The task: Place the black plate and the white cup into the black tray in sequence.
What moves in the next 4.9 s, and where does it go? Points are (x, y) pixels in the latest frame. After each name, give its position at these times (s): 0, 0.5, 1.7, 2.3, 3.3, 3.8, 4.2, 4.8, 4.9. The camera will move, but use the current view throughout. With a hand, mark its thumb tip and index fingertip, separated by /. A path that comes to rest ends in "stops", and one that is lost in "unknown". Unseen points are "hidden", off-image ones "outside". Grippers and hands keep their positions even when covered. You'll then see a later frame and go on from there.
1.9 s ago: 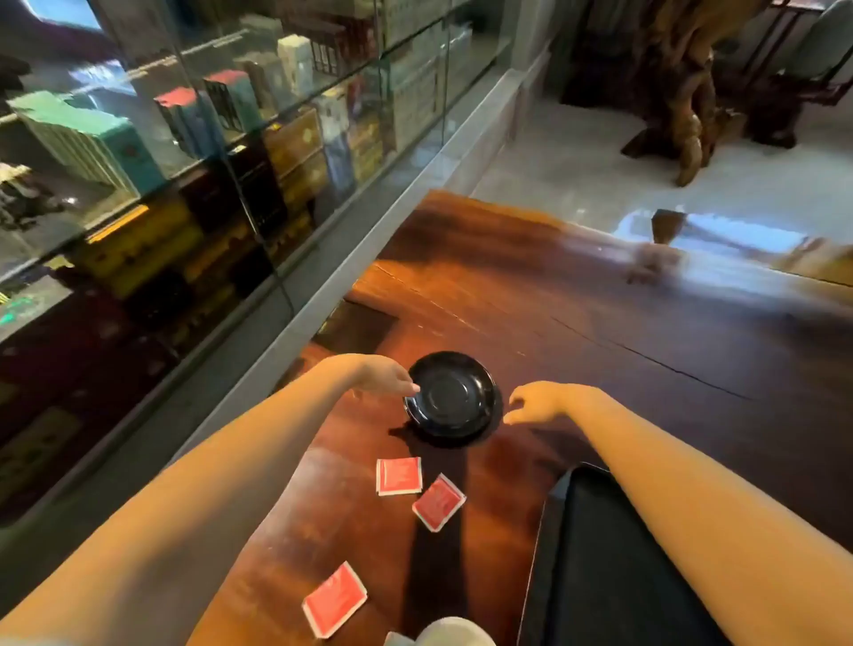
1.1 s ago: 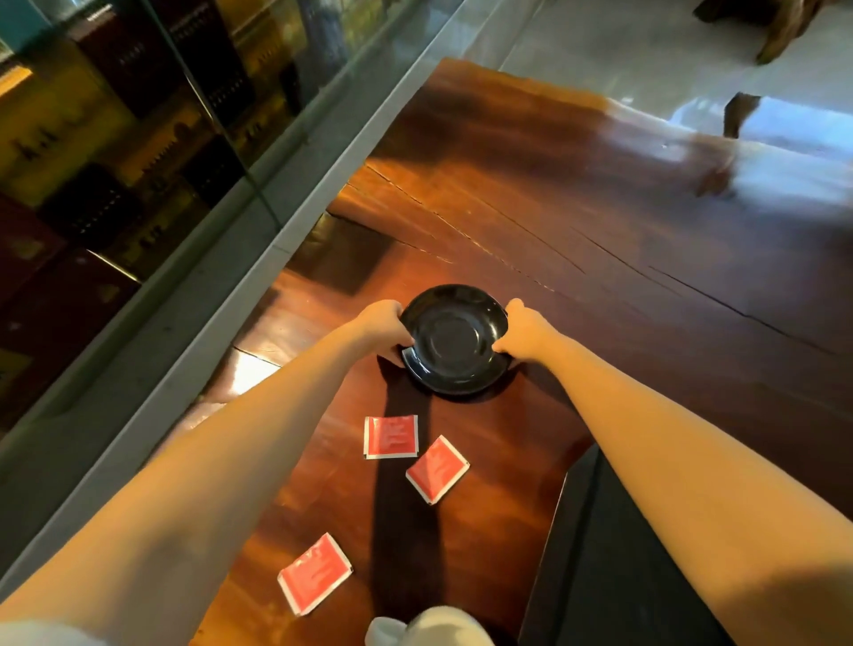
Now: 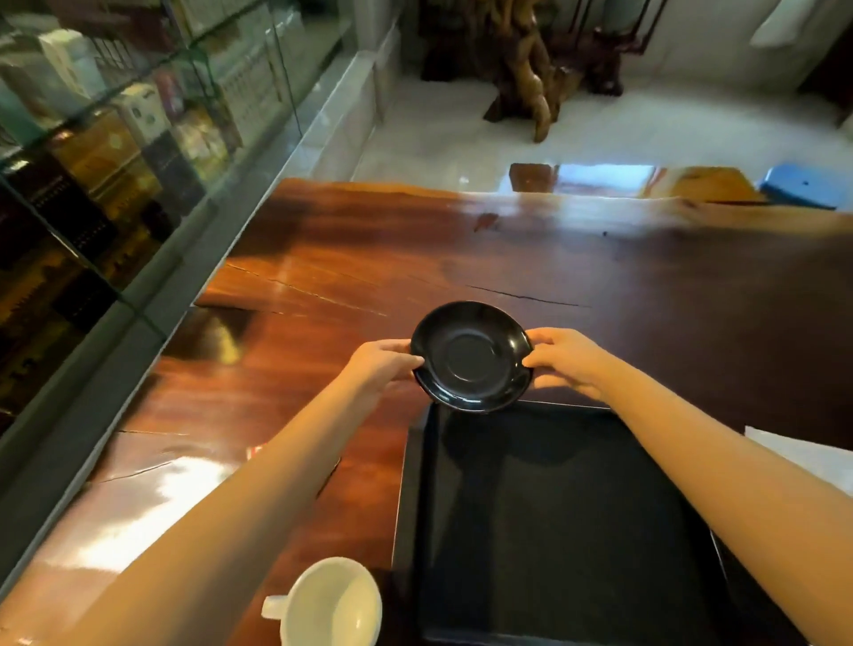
black plate: (471, 356) (514, 458) (497, 458) (497, 476) stops
white cup: (331, 607) (331, 607) (331, 607) (331, 607) (347, 595) (364, 535) (477, 434) (504, 438) (502, 441)
left hand: (419, 365)/(427, 347) (470, 467)/(469, 452) (452, 467)/(444, 449) (348, 502)/(336, 484) (283, 607)/(297, 592) (318, 546)/(315, 537) (424, 435)/(435, 426) (450, 437)/(469, 435) (449, 439)/(466, 438)
right hand: (525, 362)/(508, 343) (569, 472)/(556, 447) (552, 461)/(552, 429) (463, 499)/(443, 439) outside/(340, 563) (384, 605)/(374, 504) (486, 500)/(497, 409) (522, 486)/(527, 415) (520, 488)/(525, 417)

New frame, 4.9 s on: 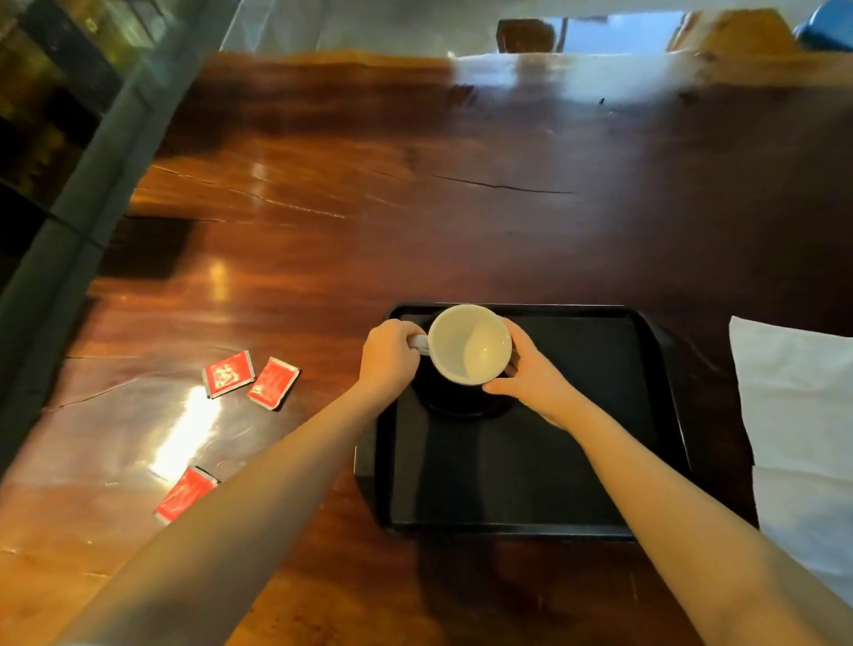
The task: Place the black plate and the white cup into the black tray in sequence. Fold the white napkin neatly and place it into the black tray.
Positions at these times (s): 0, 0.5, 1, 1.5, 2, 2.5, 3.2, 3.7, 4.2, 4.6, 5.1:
white cup: (469, 345) (464, 348) (458, 346) (442, 340) stops
white cloth napkin: (804, 440) (804, 440) (804, 440) (804, 440) (804, 440) (804, 440) (762, 453) (768, 446) (771, 441) (784, 448) (772, 444)
left hand: (406, 347)/(426, 344) (402, 351)/(419, 350) (424, 336)/(437, 312) (743, 432)/(736, 429) (805, 489)/(786, 464) (846, 533)/(844, 479) (845, 512)/(800, 450) (850, 640)/(847, 603) outside outside (841, 631)/(848, 608)
right hand: (481, 390)/(488, 319) (480, 392)/(486, 324) (570, 392)/(569, 338) outside outside outside outside outside outside outside outside

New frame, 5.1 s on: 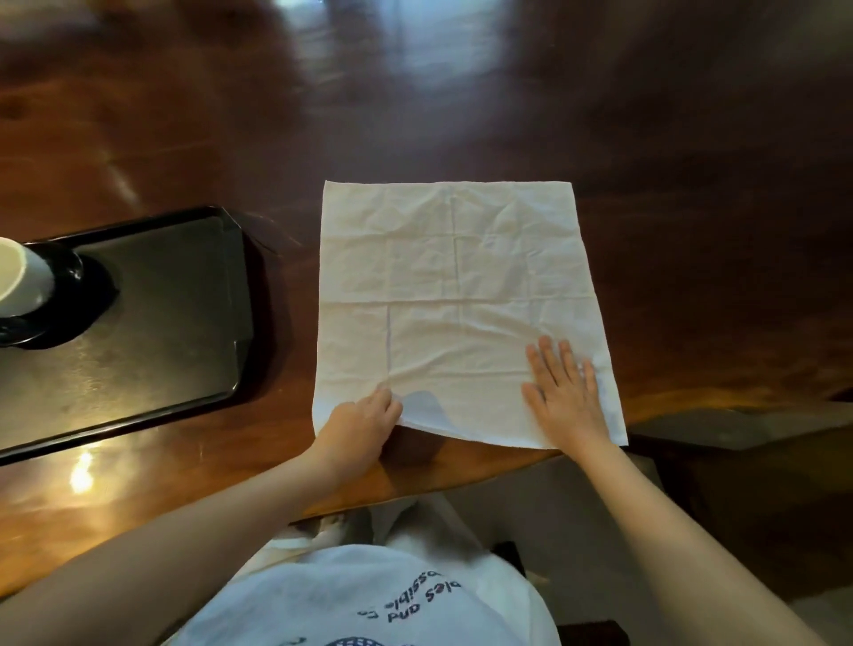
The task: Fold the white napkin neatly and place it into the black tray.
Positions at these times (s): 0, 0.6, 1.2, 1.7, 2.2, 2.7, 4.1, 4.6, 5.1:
white cloth napkin: (461, 309) (465, 305) (465, 238) (454, 231) (453, 232) (451, 238) (454, 235) (456, 233) (457, 241)
left hand: (376, 434)/(388, 415) (340, 391)/(342, 397) (326, 182)/(329, 190) (339, 172)/(340, 182) (335, 182)/(323, 169) (402, 199)/(384, 173) (372, 253)/(345, 221) (374, 253)/(350, 220) (360, 299)/(377, 260)
right hand: (526, 383)/(537, 341) (543, 404)/(526, 385) (600, 192)/(596, 200) (569, 183)/(572, 195) (559, 181)/(585, 170) (435, 205)/(443, 177) (391, 252)/(395, 221) (518, 257)/(529, 223) (548, 313)/(542, 261)

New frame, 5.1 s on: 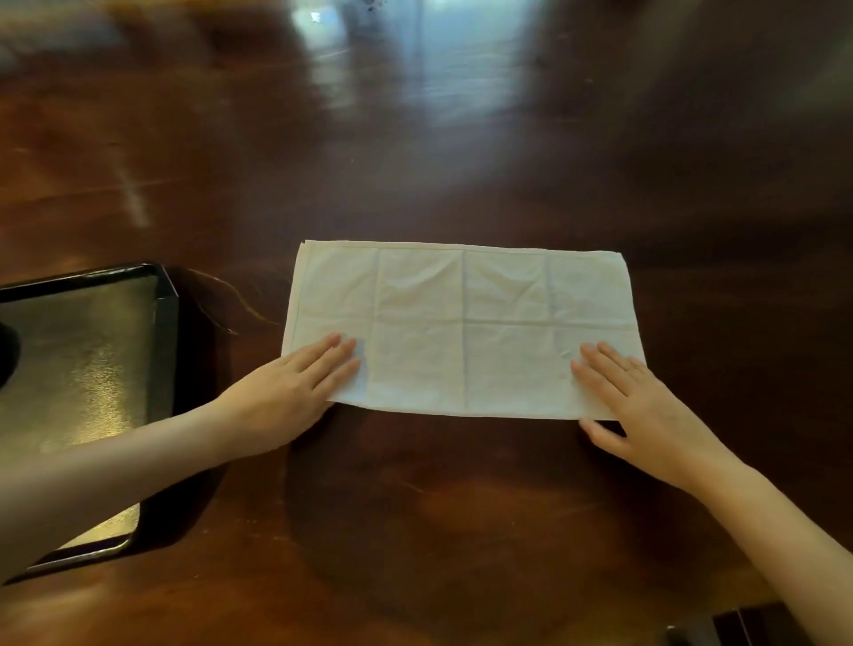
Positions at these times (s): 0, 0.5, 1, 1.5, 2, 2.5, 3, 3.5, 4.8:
white cloth napkin: (462, 329) (463, 323) (459, 294) (460, 284) (455, 286) (457, 287) (456, 291) (457, 300) (411, 300)
left hand: (329, 395)/(355, 345) (289, 384)/(330, 353) (297, 259)/(311, 268) (305, 230)/(297, 240) (304, 236)/(282, 247) (396, 264)/(376, 228) (368, 268)/(340, 230) (366, 285)/(331, 245) (367, 285)/(333, 247)
right hand: (582, 427)/(576, 356) (594, 429)/(592, 373) (643, 293)/(634, 291) (629, 245)/(630, 261) (615, 256)/(626, 264) (433, 278)/(435, 237) (551, 281)/(563, 243) (607, 314)/(644, 300) (468, 324)/(476, 272)

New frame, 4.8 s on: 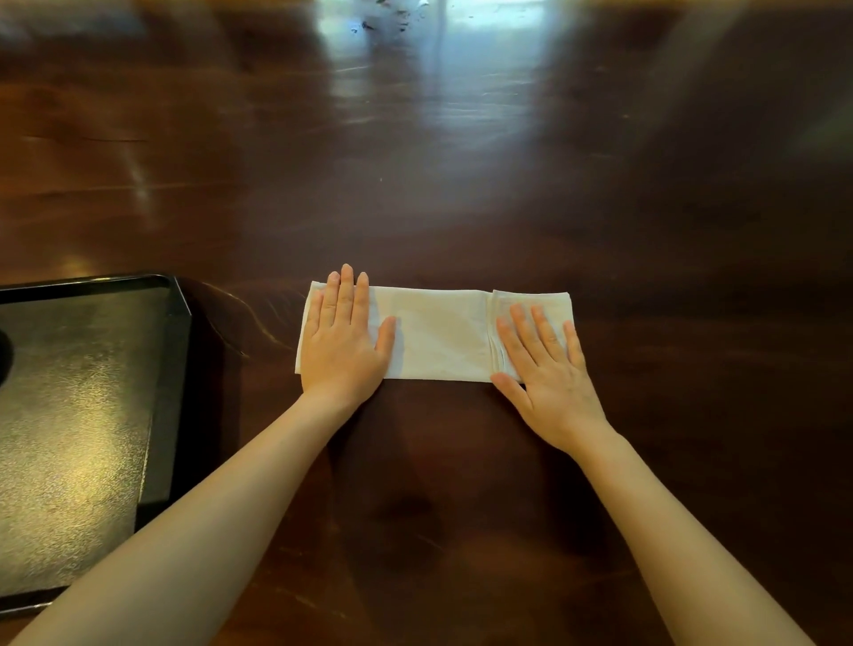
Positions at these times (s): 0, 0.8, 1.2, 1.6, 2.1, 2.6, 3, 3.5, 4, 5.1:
white cloth napkin: (437, 334) (433, 341) (457, 341) (480, 344) (469, 364) (441, 394) (439, 390) (441, 393) (443, 392) (442, 371)
left hand: (391, 314)/(358, 270) (328, 313)/(309, 306) (395, 291)/(373, 252) (477, 373)/(474, 343) (459, 389)/(451, 366) (430, 400)/(415, 358) (423, 394)/(410, 350) (432, 342)/(419, 313) (435, 344)/(423, 296) (410, 386)/(420, 366)
right hand: (500, 369)/(507, 310) (497, 364)/(511, 308) (496, 362)/(514, 306) (499, 363)/(515, 307) (481, 402)/(514, 352) (427, 327)/(415, 283) (432, 337)/(436, 289) (448, 344)/(462, 302) (452, 356)/(469, 299) (483, 385)/(485, 363)

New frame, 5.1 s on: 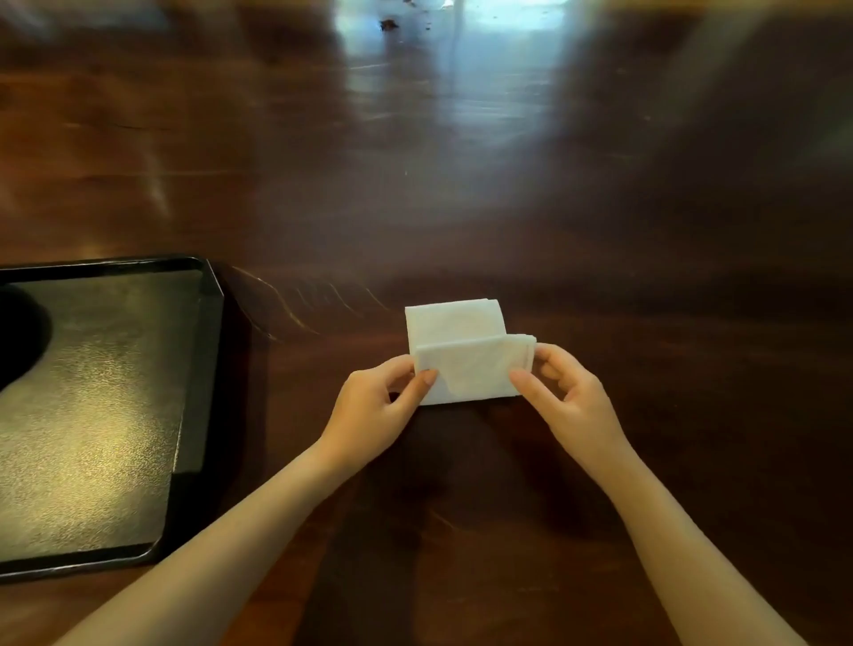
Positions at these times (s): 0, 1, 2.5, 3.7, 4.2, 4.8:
white cloth napkin: (467, 357) (458, 342) (499, 297) outside outside outside
left hand: (435, 370)/(444, 352) (423, 328)/(399, 293) (478, 262)/(472, 274) outside outside outside
right hand: (506, 372)/(509, 351) (497, 315)/(505, 285) (522, 327)/(553, 272) outside/(3, 89) outside outside

